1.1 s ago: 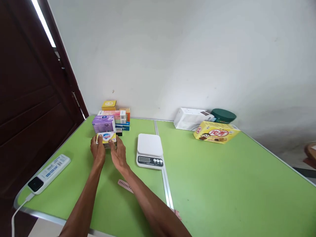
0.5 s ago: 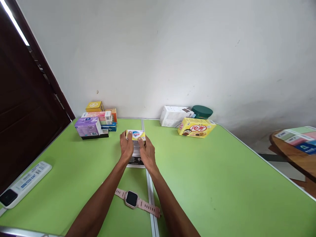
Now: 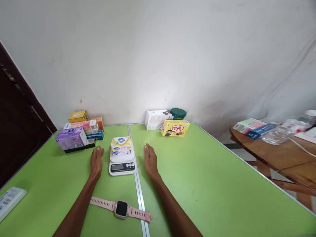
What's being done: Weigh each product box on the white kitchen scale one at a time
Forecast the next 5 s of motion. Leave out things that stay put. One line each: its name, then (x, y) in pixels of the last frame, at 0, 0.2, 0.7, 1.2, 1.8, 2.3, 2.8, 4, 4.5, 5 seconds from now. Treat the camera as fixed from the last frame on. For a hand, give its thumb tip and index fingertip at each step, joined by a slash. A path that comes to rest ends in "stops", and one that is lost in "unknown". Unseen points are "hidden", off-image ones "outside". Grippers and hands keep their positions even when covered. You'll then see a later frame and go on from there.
yellow and white soap box: (121, 145) (121, 145) (121, 145) (121, 145) (121, 144) (127, 143) (162, 145) (177, 138) stops
right hand: (145, 146)/(143, 143) (143, 147)/(142, 144) (141, 149)/(142, 144) (140, 149)/(141, 143) (125, 150)/(129, 138) (131, 150)/(131, 140) (165, 150)/(163, 141) (168, 145)/(172, 139) (165, 153)/(168, 150) (111, 162)/(107, 158)

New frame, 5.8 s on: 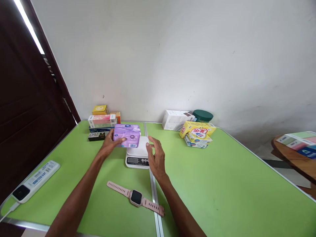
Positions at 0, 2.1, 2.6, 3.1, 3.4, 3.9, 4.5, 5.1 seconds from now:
purple tissue pack: (127, 136) (139, 141) (139, 141) (139, 141) (139, 141) (139, 141) (142, 140) (177, 132)
left hand: (125, 139)/(121, 130) (114, 137)/(120, 137) (113, 137)/(120, 137) (115, 137)/(121, 137) (115, 137)/(121, 137) (118, 139)/(120, 134) (135, 142)/(135, 135) (177, 138)/(166, 129)

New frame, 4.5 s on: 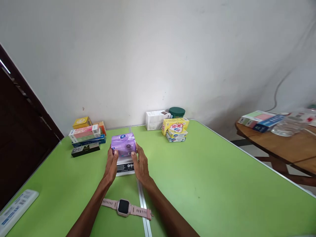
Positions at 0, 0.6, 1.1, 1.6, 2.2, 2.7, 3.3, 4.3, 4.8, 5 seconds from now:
purple tissue pack: (123, 145) (158, 131) stops
long black and white box: (85, 149) (85, 149) (85, 149) (85, 149) (89, 150) (93, 150) (89, 153) (123, 149) stops
left hand: (115, 149)/(117, 142) (159, 137)/(149, 130) (154, 136)/(150, 132) (155, 139)/(146, 129) (79, 148)/(71, 149) (92, 155)/(84, 148) (86, 152)/(78, 152) (108, 148)/(106, 145) (100, 150)/(105, 146) (99, 149)/(103, 145)
right hand: (132, 152)/(132, 142) (164, 134)/(166, 130) (159, 139)/(160, 135) (159, 144)/(160, 142) (157, 150)/(159, 146) (158, 148)/(158, 145) (94, 147)/(101, 143) (142, 146)/(143, 143) unknown

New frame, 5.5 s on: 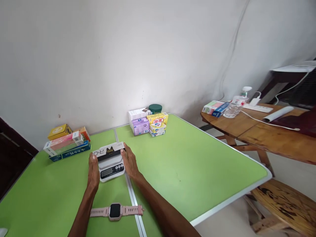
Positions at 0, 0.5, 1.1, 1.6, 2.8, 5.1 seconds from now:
long black and white box: (109, 151) (163, 142) (168, 134) stops
long pink box: (63, 142) (63, 142) (63, 142) (63, 142) (67, 141) (111, 147)
left hand: (93, 154)/(92, 151) (159, 146)/(147, 140) (172, 144)/(157, 134) (129, 147)/(120, 139) (56, 145)/(56, 146) unknown
right hand: (122, 149)/(120, 142) (177, 138)/(176, 136) (175, 128)/(180, 127) (150, 145)/(156, 139) (74, 132)/(77, 135) (126, 147)/(125, 138)

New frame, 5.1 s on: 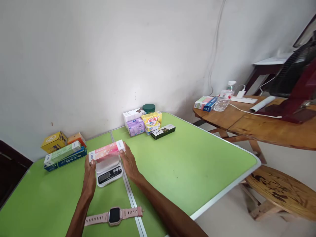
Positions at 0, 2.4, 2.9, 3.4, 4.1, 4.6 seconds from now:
long pink box: (107, 151) (162, 129) stops
long pale green box: (63, 153) (64, 157) (97, 153) (104, 158) stops

